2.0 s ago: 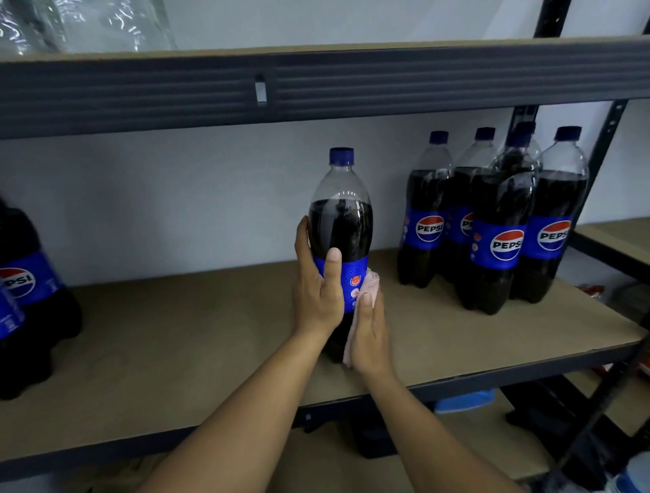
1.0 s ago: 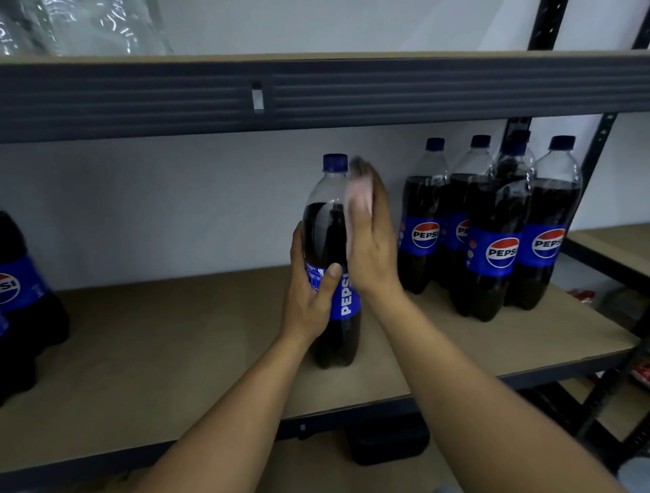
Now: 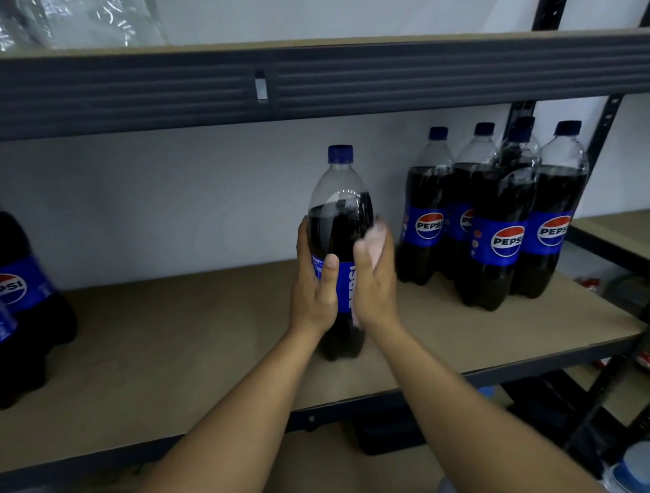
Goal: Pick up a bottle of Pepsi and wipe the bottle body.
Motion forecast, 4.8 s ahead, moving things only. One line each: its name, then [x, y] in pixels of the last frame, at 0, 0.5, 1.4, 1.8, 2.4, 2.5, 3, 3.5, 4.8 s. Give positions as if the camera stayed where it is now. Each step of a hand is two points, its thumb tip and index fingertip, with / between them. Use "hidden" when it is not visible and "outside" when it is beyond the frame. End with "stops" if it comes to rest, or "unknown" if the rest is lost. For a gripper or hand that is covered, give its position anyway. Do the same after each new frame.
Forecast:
pink cloth: [372, 249] [369, 282] [374, 229] [372, 273] [374, 222] [372, 272] [375, 294] [373, 218] [374, 290]
left hand: [334, 244]/[306, 219] [333, 245]/[306, 221] [337, 244]/[305, 217] [340, 247]/[307, 221] [338, 247]/[308, 222] [337, 249]/[308, 221] [355, 252]/[308, 217] [343, 245]/[316, 217] [343, 253]/[314, 221]
right hand: [356, 237]/[370, 215] [357, 272]/[365, 248] [365, 224]/[373, 199] [363, 265]/[375, 237] [365, 219]/[378, 190] [367, 265]/[378, 239] [372, 288]/[373, 266] [363, 214]/[379, 184] [370, 288]/[382, 260]

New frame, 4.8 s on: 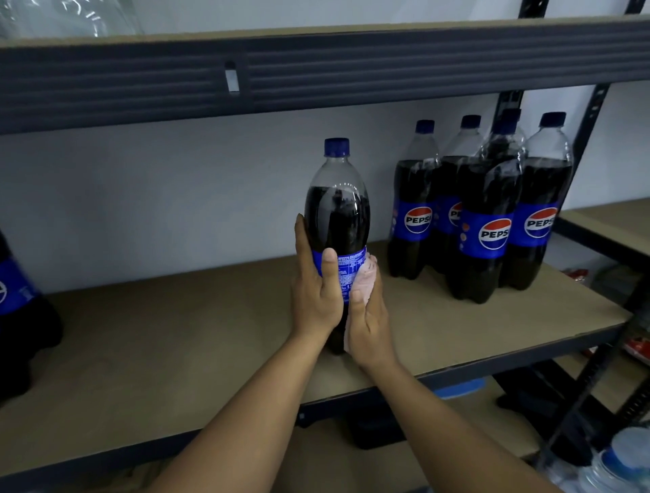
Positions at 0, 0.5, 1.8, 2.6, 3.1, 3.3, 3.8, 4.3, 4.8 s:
pink cloth: [363, 285] [358, 284] [365, 243] [363, 274] [366, 287] [365, 284] [356, 152] [370, 209] [358, 270]
left hand: [329, 248]/[300, 217] [332, 241]/[303, 212] [329, 242]/[301, 215] [321, 244]/[299, 213] [348, 247]/[291, 209] [336, 245]/[304, 213] [337, 242]/[305, 216] [336, 243]/[306, 216] [327, 242]/[306, 214]
right hand: [357, 283]/[370, 254] [351, 288]/[374, 254] [351, 243]/[373, 213] [354, 271]/[370, 245] [361, 281]/[373, 259] [360, 281]/[372, 258] [351, 150]/[361, 128] [361, 203]/[363, 182] [353, 262]/[373, 229]

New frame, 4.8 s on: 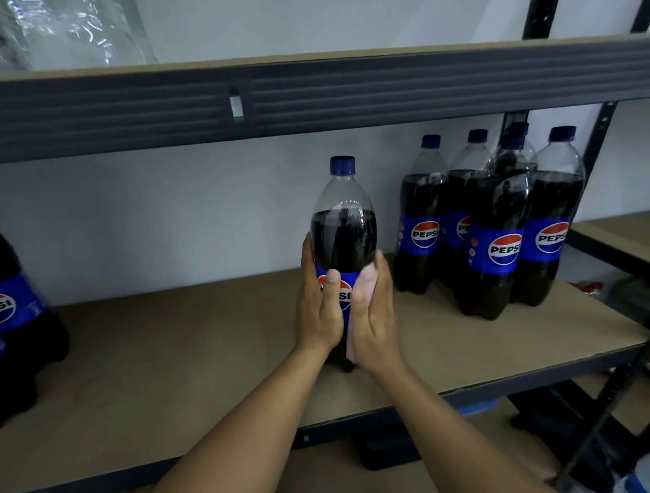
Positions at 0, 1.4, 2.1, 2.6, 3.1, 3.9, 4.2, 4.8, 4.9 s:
large Pepsi bottle: [343, 266] [346, 266] [412, 268] [449, 284] [444, 282] [409, 270] [378, 269] [345, 267] [346, 267]
pink cloth: [364, 290] [370, 290] [468, 181] [510, 185] [502, 185] [455, 177] [419, 224] [371, 295] [371, 301]
left hand: [333, 261]/[311, 231] [332, 260]/[317, 230] [407, 281]/[387, 231] [447, 308]/[427, 243] [451, 312]/[421, 241] [424, 293]/[380, 232] [384, 275]/[356, 227] [340, 261]/[318, 228] [342, 261]/[321, 229]
right hand: [358, 281]/[379, 247] [363, 289]/[382, 255] [474, 166]/[485, 139] [528, 172]/[522, 157] [518, 171]/[512, 156] [463, 170]/[488, 140] [420, 222]/[440, 191] [366, 292]/[380, 265] [366, 298]/[377, 271]

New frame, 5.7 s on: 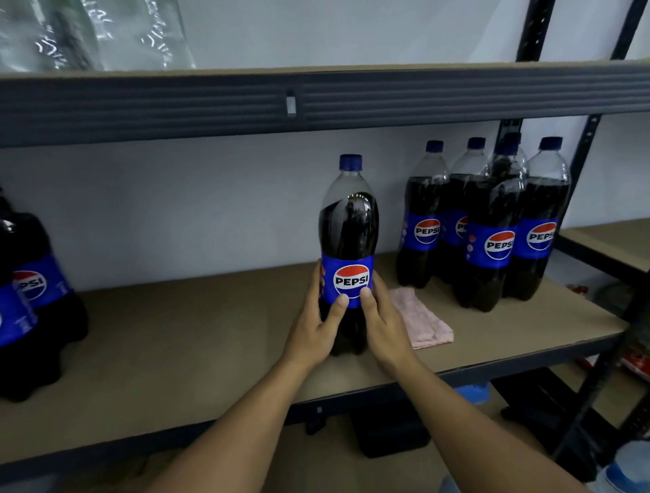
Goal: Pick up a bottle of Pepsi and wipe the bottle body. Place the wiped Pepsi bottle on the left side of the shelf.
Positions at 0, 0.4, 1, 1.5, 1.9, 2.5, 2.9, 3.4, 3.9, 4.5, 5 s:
large Pepsi bottle: [348, 257] [238, 276] [106, 280] [90, 267] [89, 266] [86, 263] [84, 262] [83, 261] [82, 260] [89, 278] [89, 278]
left hand: [348, 293]/[326, 260] [247, 312]/[228, 281] [104, 324]/[94, 301] [94, 314]/[73, 298] [96, 319]/[72, 301] [101, 325]/[67, 304] [102, 325]/[67, 306] [103, 326]/[67, 305] [103, 325]/[66, 306] [109, 335]/[93, 322] [259, 302]/[260, 308]
right hand: [360, 287]/[359, 269] [259, 308]/[264, 281] [132, 323]/[142, 293] [116, 311]/[124, 283] [117, 318]/[125, 285] [118, 317]/[131, 287] [118, 317]/[129, 286] [117, 315]/[130, 284] [116, 315]/[127, 286] [140, 337]/[133, 340] [291, 306]/[290, 310]

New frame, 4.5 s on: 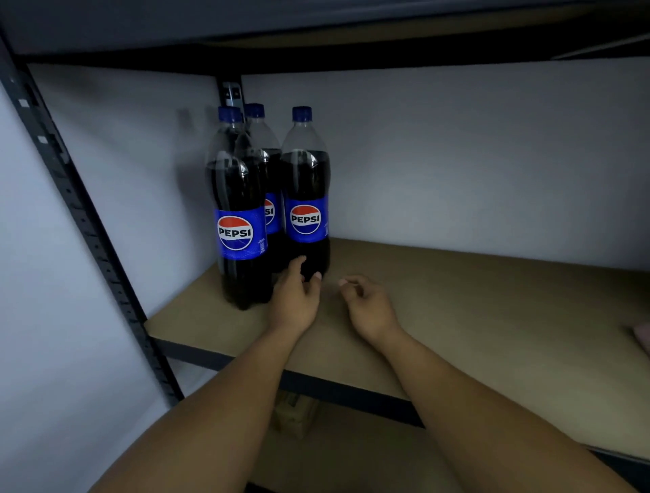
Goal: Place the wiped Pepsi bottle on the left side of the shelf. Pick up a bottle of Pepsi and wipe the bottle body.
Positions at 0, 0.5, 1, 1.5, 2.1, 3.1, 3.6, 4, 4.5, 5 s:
pink cloth: [643, 335] [643, 335] [643, 335] [643, 335] [643, 335] [643, 335] outside outside outside outside
left hand: [317, 273]/[304, 256] [495, 289]/[497, 296] outside outside outside outside outside outside outside outside
right hand: [342, 284]/[336, 285] [552, 308]/[553, 312] outside outside outside outside outside outside outside outside

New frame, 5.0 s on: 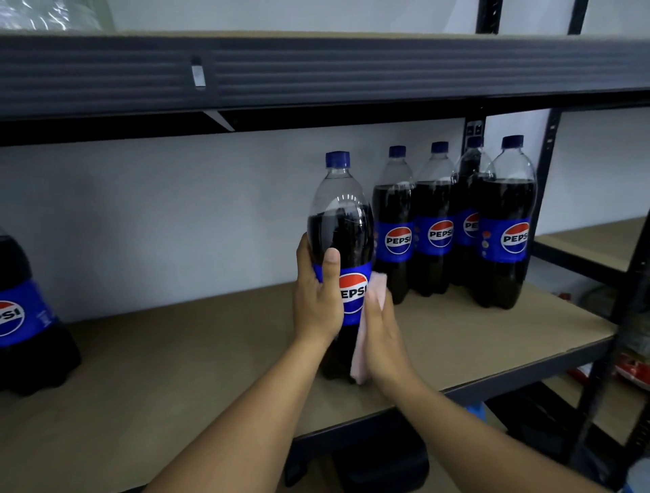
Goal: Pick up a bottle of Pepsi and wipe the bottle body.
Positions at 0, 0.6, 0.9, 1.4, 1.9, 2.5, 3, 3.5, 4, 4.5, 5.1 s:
pink cloth: [368, 320] [370, 290] [372, 318] [377, 319] [362, 182] [351, 162] [369, 277] [372, 268] [370, 317] [368, 316] [367, 279]
left hand: [329, 249]/[316, 227] [329, 246]/[314, 227] [331, 249]/[321, 227] [348, 244]/[320, 223] [339, 246]/[322, 227] [338, 248]/[321, 227] [333, 247]/[319, 228] [340, 250]/[313, 226] [349, 254]/[309, 223] [334, 254]/[313, 230] [338, 250]/[310, 229]
right hand: [365, 289]/[356, 274] [372, 269]/[370, 245] [373, 303]/[365, 286] [378, 297]/[379, 276] [362, 174]/[365, 153] [350, 151]/[372, 111] [359, 266]/[378, 233] [368, 261]/[378, 232] [370, 297]/[376, 273] [362, 297]/[377, 268] [365, 262]/[378, 236]

